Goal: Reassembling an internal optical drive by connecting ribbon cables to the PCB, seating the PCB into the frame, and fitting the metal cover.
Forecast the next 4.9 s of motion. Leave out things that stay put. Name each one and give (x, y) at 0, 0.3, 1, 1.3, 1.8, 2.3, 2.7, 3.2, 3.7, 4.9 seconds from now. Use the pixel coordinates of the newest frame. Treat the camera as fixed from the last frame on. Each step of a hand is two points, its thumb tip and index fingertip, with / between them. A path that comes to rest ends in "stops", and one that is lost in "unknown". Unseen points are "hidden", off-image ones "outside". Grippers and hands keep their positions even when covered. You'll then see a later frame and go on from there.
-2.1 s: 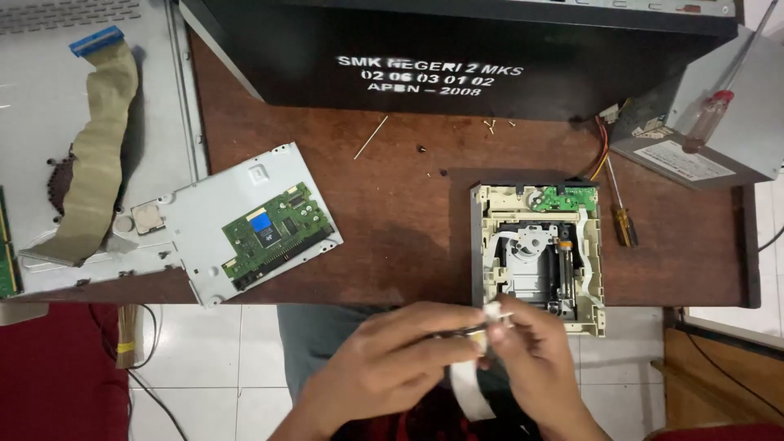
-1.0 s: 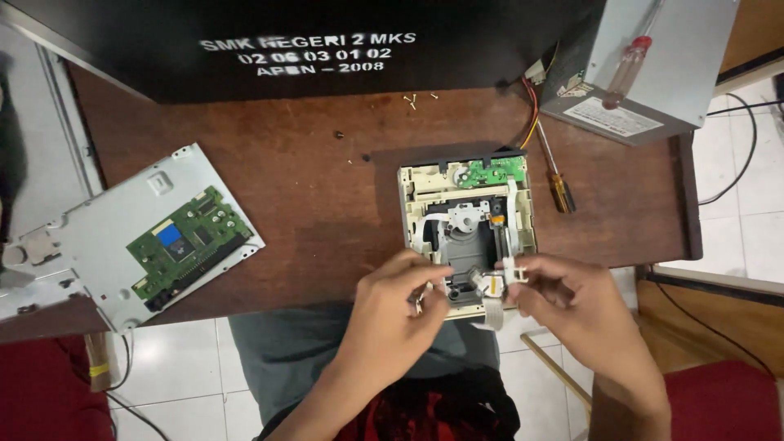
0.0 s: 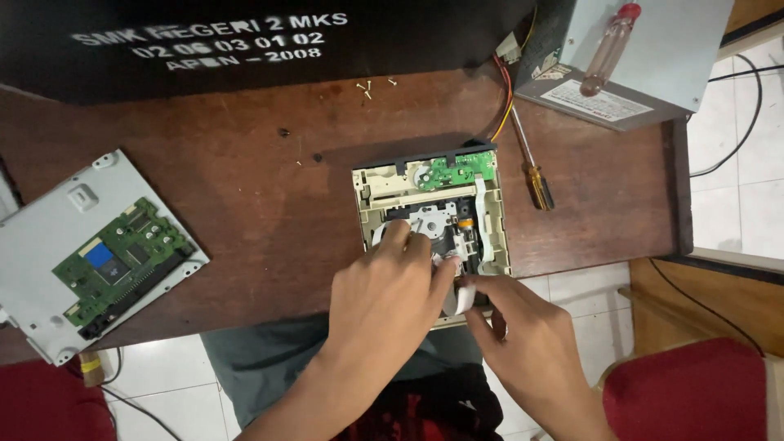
thin metal guide rod: (418, 228) (422, 227) (421, 225) (421, 225) (421, 225) (421, 225) (421, 225) (421, 226) (424, 227) (439, 234)
thin metal guide rod: (464, 257) (466, 261) (468, 268) (470, 271) (465, 270) (461, 270) (460, 271) (462, 275) stops
left hand: (454, 258)/(416, 267) (454, 251)/(419, 263) (455, 252)/(420, 264) (454, 256)/(418, 265) (453, 255)/(418, 258) (447, 254)/(417, 261) (439, 249)/(422, 249) (425, 293)/(419, 253) (413, 278)/(415, 266) (460, 287)/(441, 265)
right hand: (479, 309)/(465, 284) (473, 312)/(467, 283) (476, 304)/(466, 280) (490, 301)/(491, 287) (473, 313)/(471, 269) (471, 305)/(462, 261) (473, 298)/(462, 253) (473, 302)/(459, 253) (473, 315)/(470, 253) (482, 298)/(483, 284)

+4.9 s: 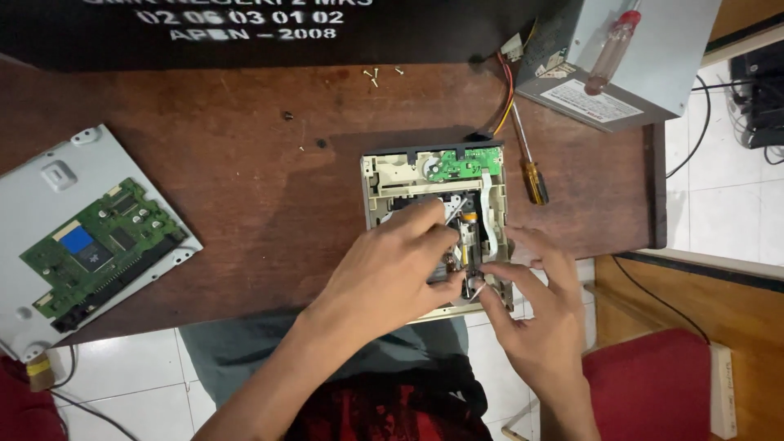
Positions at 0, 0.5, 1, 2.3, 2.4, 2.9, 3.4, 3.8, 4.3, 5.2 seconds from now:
thin metal guide rod: (450, 216) (440, 212) (445, 217) (436, 207) (435, 208) (435, 207) (434, 210) (436, 210) (444, 220) (446, 219)
left hand: (459, 273)/(440, 250) (450, 272)/(438, 242) (441, 273)/(429, 255) (438, 263)/(425, 243) (435, 260)/(422, 247) (437, 265)/(427, 239) (393, 249)/(412, 246) (437, 269)/(428, 236) (441, 274)/(426, 252) (442, 272)/(426, 252)
right hand: (481, 283)/(481, 270) (466, 296)/(472, 286) (472, 287)/(474, 281) (456, 294)/(470, 258) (458, 296)/(465, 257) (461, 292)/(475, 264) (465, 285)/(471, 265) (461, 288)/(461, 265) (460, 291)/(469, 282) (461, 292)/(467, 290)

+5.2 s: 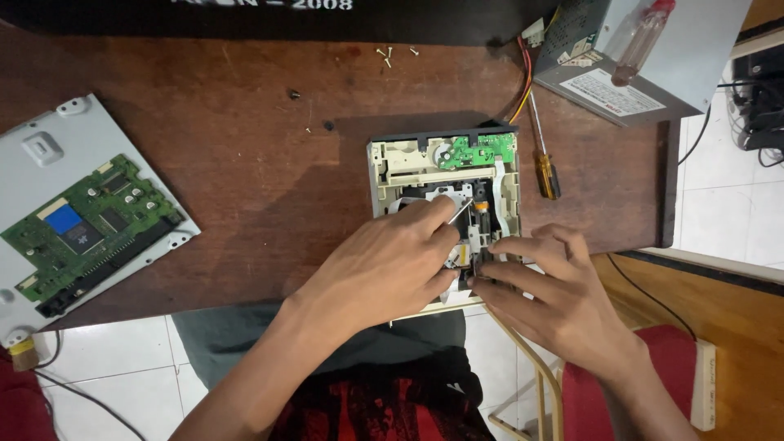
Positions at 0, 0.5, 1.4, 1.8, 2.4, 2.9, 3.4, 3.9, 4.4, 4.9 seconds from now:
thin metal guide rod: (458, 214) (452, 210) (451, 205) (455, 203) (459, 208) (460, 208) (462, 210) (455, 200) stops
left hand: (452, 269)/(435, 247) (447, 264)/(434, 242) (415, 244)/(430, 240) (445, 256)/(438, 236) (452, 265)/(441, 238) (457, 270)/(442, 239) (453, 270)/(442, 241) (446, 260)/(439, 230) (437, 247)/(436, 231) (434, 250)/(434, 238)
right hand: (473, 290)/(480, 289) (467, 291)/(477, 265) (485, 273)/(485, 244) (470, 284)/(478, 256) (467, 285)/(475, 275) (472, 285)/(479, 277) (471, 284)/(479, 276) (462, 283)/(482, 253) (475, 276)/(476, 252) (470, 278)/(476, 253)

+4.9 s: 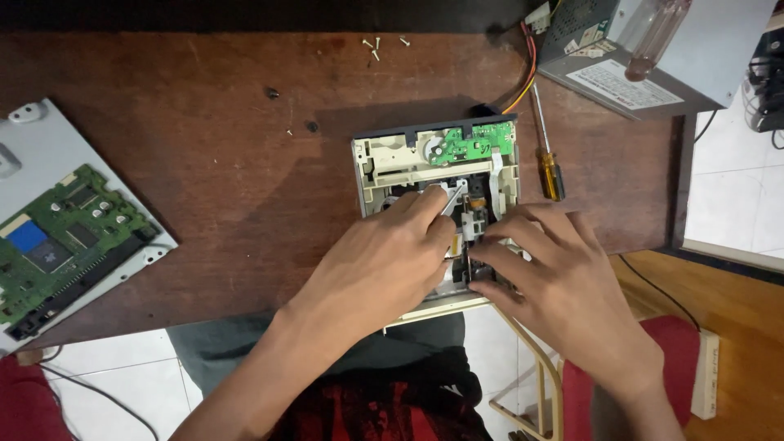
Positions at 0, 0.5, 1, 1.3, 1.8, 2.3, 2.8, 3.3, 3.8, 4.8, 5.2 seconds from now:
laser pickup assembly with white ribbon cable: (457, 243) (458, 248) (458, 259) stops
thin metal guide rod: (450, 202) (451, 208) (458, 217) (457, 217) (458, 215) (455, 211) (459, 207) (463, 215) (454, 217) stops
left hand: (430, 254)/(431, 241) (444, 270)/(432, 244) (449, 279)/(431, 249) (444, 271)/(431, 249) (445, 273)/(429, 249) (436, 269)/(432, 242) (454, 274)/(444, 233) (451, 278)/(433, 249) (436, 266)/(429, 252) (442, 274)/(432, 247) (450, 272)/(439, 247)
right hand: (469, 284)/(475, 258) (467, 291)/(470, 274) (468, 291)/(483, 291) (468, 289)/(478, 284) (470, 295)/(471, 279) (463, 288)/(472, 264) (469, 281)/(480, 257) (473, 278)/(482, 272) (474, 275)/(479, 282) (476, 264)/(481, 273) (478, 265)/(486, 273)

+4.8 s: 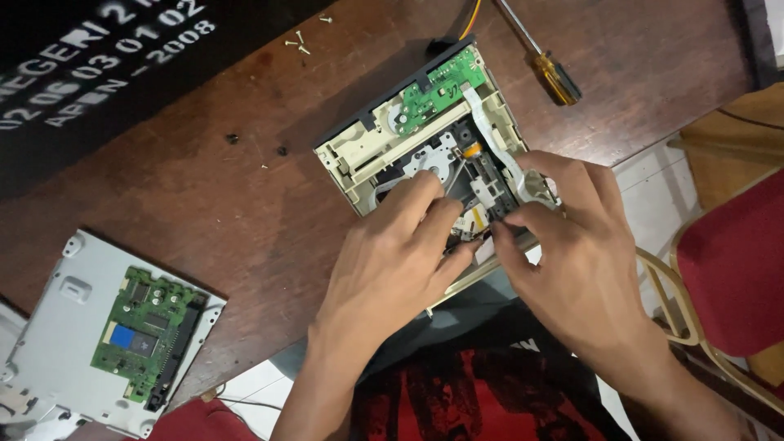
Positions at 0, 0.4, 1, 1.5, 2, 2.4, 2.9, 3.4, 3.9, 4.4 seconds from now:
laser pickup assembly with white ribbon cable: (475, 218) (478, 216) (436, 202) (348, 216) (348, 222) (348, 223) (347, 226) (464, 278) (541, 219) (508, 218)
thin metal guide rod: (452, 181) (453, 177) (366, 191) (294, 203) (296, 203) (298, 204) (296, 208) (359, 229) (434, 254) (476, 260)
thin metal guide rod: (489, 209) (492, 209) (506, 230) (490, 188) (487, 189) (481, 188) (483, 193) (477, 184) stops
left hand: (469, 241)/(445, 220) (475, 238)/(450, 218) (444, 221)/(409, 194) (364, 232)/(328, 210) (367, 237)/(332, 214) (369, 240)/(333, 215) (368, 242)/(332, 218) (473, 310)/(430, 267) (464, 281)/(412, 216) (499, 297)/(475, 250)
right hand: (504, 216)/(512, 223) (506, 216)/(517, 223) (531, 268)/(554, 286) (511, 217)/(529, 227) (501, 219)/(518, 214) (487, 208)/(521, 222) (507, 229)/(508, 139) (472, 299)/(461, 216) (540, 240)/(524, 175) (512, 232)/(506, 199)

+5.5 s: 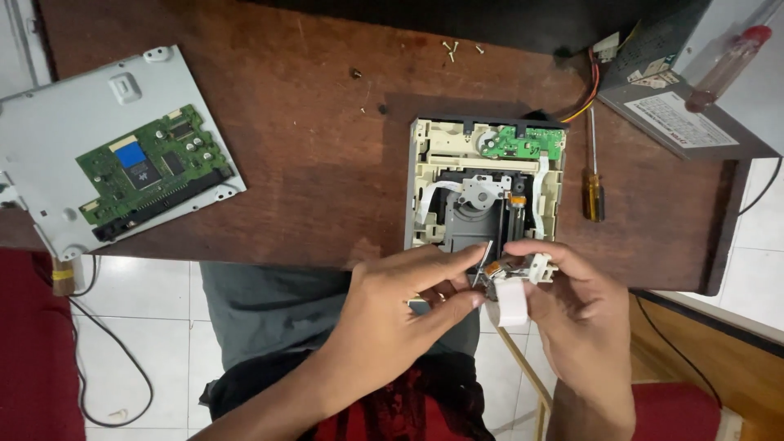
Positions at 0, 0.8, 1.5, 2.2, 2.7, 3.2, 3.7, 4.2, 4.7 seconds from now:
laser pickup assembly with white ribbon cable: (507, 274) (502, 295) (476, 286) (462, 266) (471, 251) (480, 265) (477, 271) (493, 300) (507, 309)
thin metal guide rod: (481, 265) (476, 270) (441, 254) (432, 246) (440, 246) (450, 259) (446, 267) (461, 281) (473, 289)
thin metal guide rod: (503, 225) (503, 225) (503, 225) (511, 230) (538, 304) (519, 301) (515, 295) (503, 320) (526, 325)
left hand: (480, 298)/(486, 247) (481, 312)/(480, 251) (449, 283)/(445, 243) (440, 258)/(439, 228) (451, 245)/(446, 227) (461, 255)/(459, 242) (457, 268)/(460, 251) (474, 300)/(474, 288) (483, 306)/(486, 291)
right hand: (518, 284)/(509, 248) (503, 303)/(507, 260) (564, 258)/(566, 240) (521, 272)/(522, 284) (566, 374)/(548, 345) (544, 382)/(537, 373) (552, 388)/(549, 382) (511, 346)/(551, 314) (537, 342)/(550, 341)

